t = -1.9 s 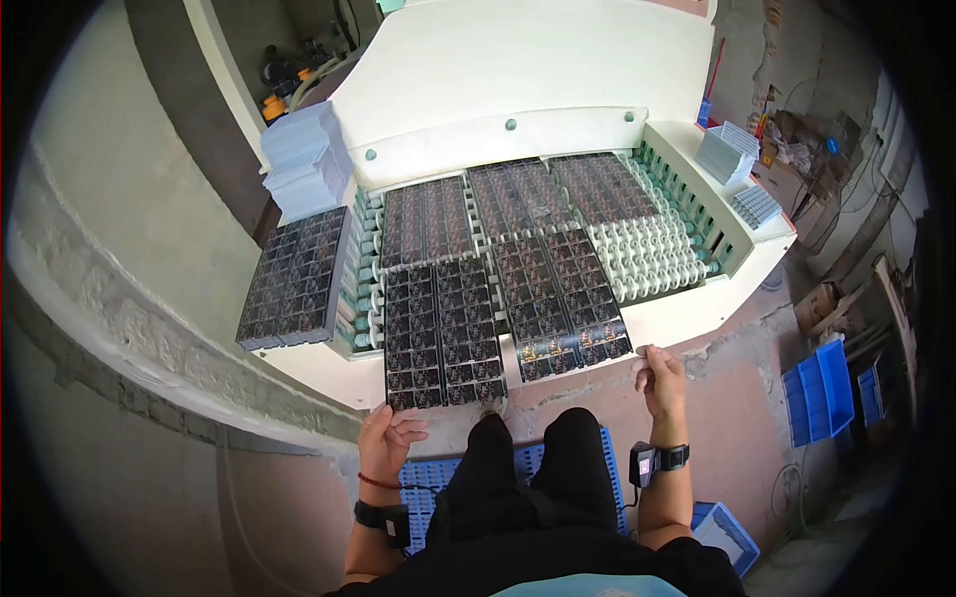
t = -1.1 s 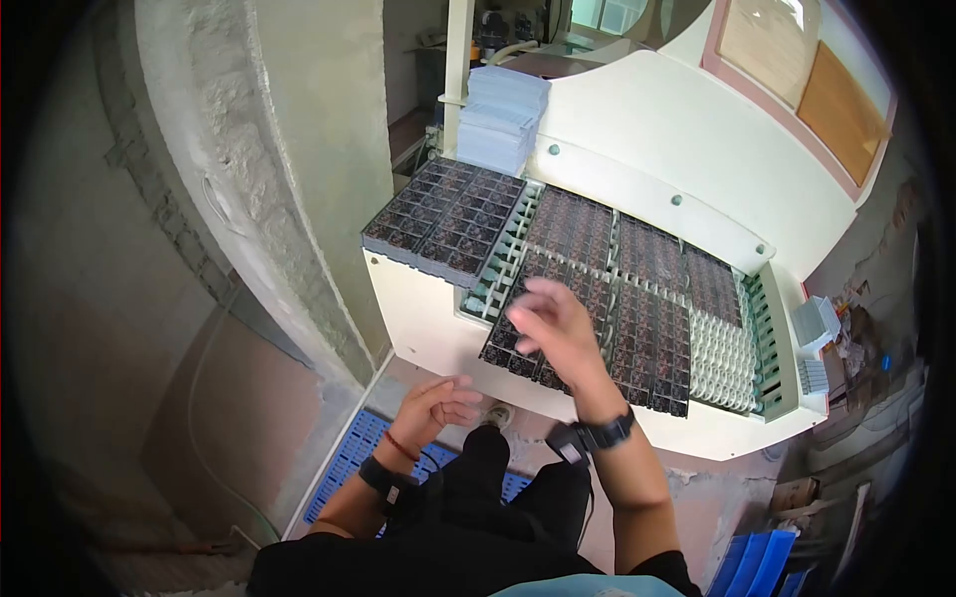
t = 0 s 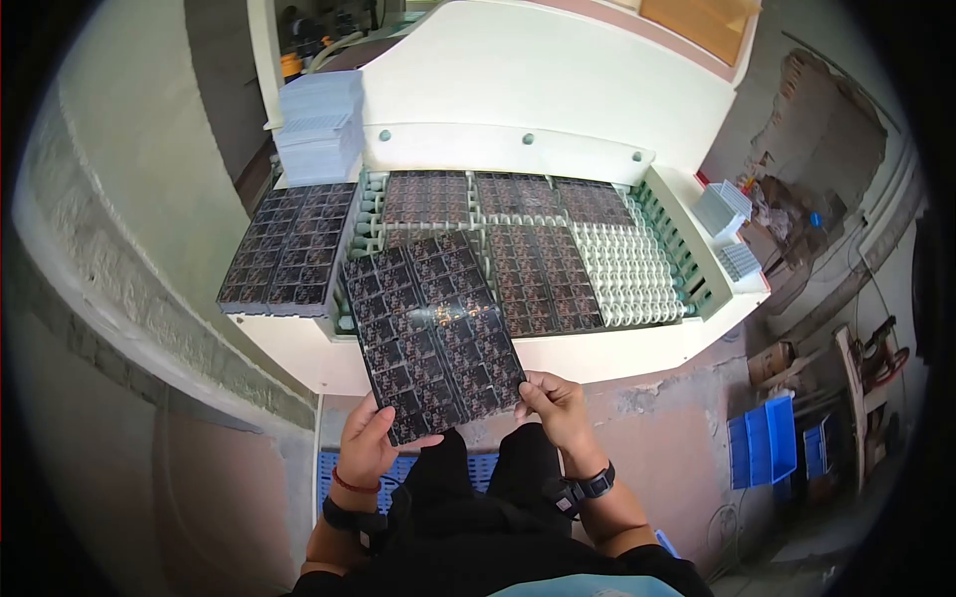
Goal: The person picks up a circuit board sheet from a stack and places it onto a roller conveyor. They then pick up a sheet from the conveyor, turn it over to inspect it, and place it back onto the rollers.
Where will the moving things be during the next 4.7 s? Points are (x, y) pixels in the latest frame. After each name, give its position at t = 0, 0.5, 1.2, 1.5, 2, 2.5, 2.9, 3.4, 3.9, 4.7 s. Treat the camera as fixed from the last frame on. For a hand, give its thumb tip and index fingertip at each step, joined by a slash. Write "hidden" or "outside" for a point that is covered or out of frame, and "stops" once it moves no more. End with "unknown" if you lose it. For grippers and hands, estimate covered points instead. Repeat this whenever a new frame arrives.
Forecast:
black circuit board sheet: (433, 331) (506, 315) (633, 260) (629, 251) (603, 229) stops
black circuit board sheet: hidden (445, 372) (466, 364) (471, 367) (453, 360) (452, 362) (454, 361) (547, 352) (558, 316) (518, 276)
black circuit board sheet: hidden hidden hidden hidden hidden hidden hidden (435, 349) (439, 329) (399, 251)
left hand: (391, 411)/(404, 376) (406, 417)/(424, 393) (403, 428)/(421, 412) (407, 430)/(428, 416) (413, 426)/(431, 411) (399, 424)/(418, 413) (392, 420)/(424, 418) (374, 406)/(402, 407) (370, 380)/(390, 373) (254, 362)/(245, 349)
right hand: (524, 387)/(513, 384) (596, 349)/(589, 350) (633, 312)/(646, 297) (617, 299)/(636, 285) (559, 400)/(557, 395) (513, 422)/(512, 430) (515, 422)/(511, 432) (615, 402)/(605, 409) (623, 364)/(609, 376) (559, 402)/(548, 418)

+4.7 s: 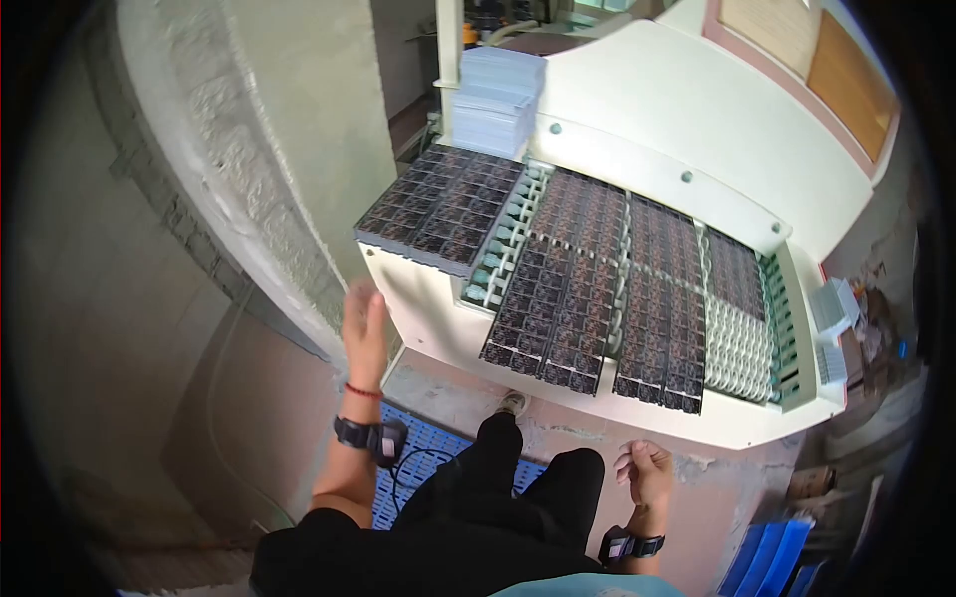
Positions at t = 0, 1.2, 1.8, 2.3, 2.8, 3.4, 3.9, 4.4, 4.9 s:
black circuit board sheet: (442, 203) (512, 217) (747, 344) (744, 326) (741, 278) stops
black circuit board sheet: hidden hidden (467, 202) (467, 202) (467, 202) (482, 217) (581, 370) (562, 368) (662, 385)
left hand: (373, 297)/(366, 281) (403, 275)/(378, 237) (402, 259)/(386, 231) (400, 258)/(385, 232) (402, 267)/(390, 235) (388, 275)/(372, 229) (473, 404)/(504, 397) (491, 416)/(513, 412) (495, 398)/(511, 394)
right hand: (640, 438)/(624, 450) (586, 245)/(582, 257) (781, 390)/(779, 393) (732, 379)/(752, 359) (619, 293)/(622, 284) (556, 249)/(553, 260) (633, 438)/(625, 446) (603, 432)/(596, 436) (694, 447)/(687, 452)

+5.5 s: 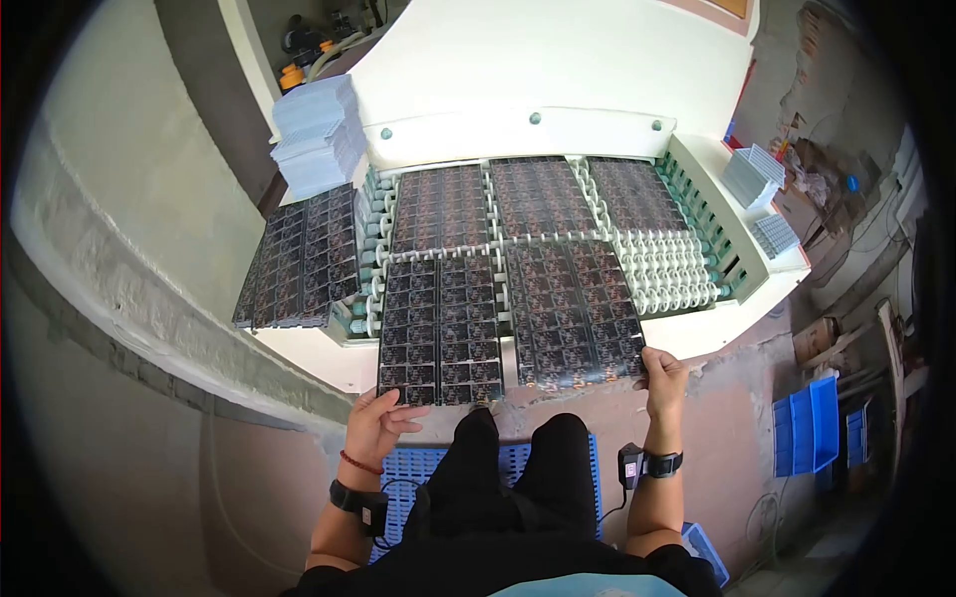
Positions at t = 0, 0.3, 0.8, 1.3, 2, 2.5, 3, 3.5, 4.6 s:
black circuit board sheet: (575, 309) (667, 314) (662, 262) stops
black circuit board sheet: (439, 328) (443, 319) (440, 234) stops
black circuit board sheet: (305, 255) (305, 255) (305, 255) (305, 255) (324, 262) (463, 370) (493, 380) (493, 385) (488, 389)
left hand: (392, 393)/(404, 384) (385, 383)/(400, 381) (302, 388)/(319, 379) (240, 323)/(229, 325) (287, 361)/(252, 345) (383, 451)/(421, 428) (433, 452)/(455, 430) (433, 454)/(454, 436) (429, 453)/(449, 440)
right hand: (648, 349)/(639, 356) (718, 349)/(711, 355) (738, 342)/(725, 352) (547, 372)/(546, 376) (378, 277)/(380, 286) (556, 418)/(548, 420) (565, 435)/(557, 431) (561, 439)/(553, 433) (553, 441)/(546, 432)

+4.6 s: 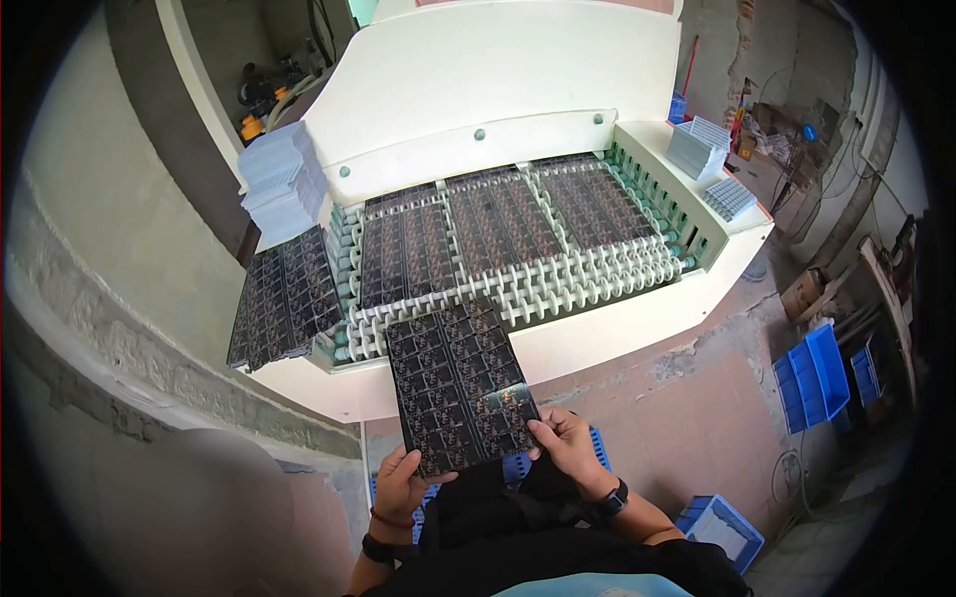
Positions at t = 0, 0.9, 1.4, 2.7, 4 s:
black circuit board sheet: (462, 385) (511, 363) (533, 308) (587, 289) (587, 289)
black circuit board sheet: hidden (417, 376) (412, 344) (396, 339) hidden
black circuit board sheet: (287, 296) (287, 296) (287, 296) (287, 296) (404, 342)
left hand: (415, 452)/(433, 438) (394, 429)/(400, 417) (378, 396)/(383, 387) (232, 397)/(224, 391) (335, 453)/(359, 437)
right hand: (532, 426)/(525, 419) (604, 384)/(599, 391) (614, 328)/(608, 336) (637, 370)/(631, 380) (477, 377)/(477, 380)

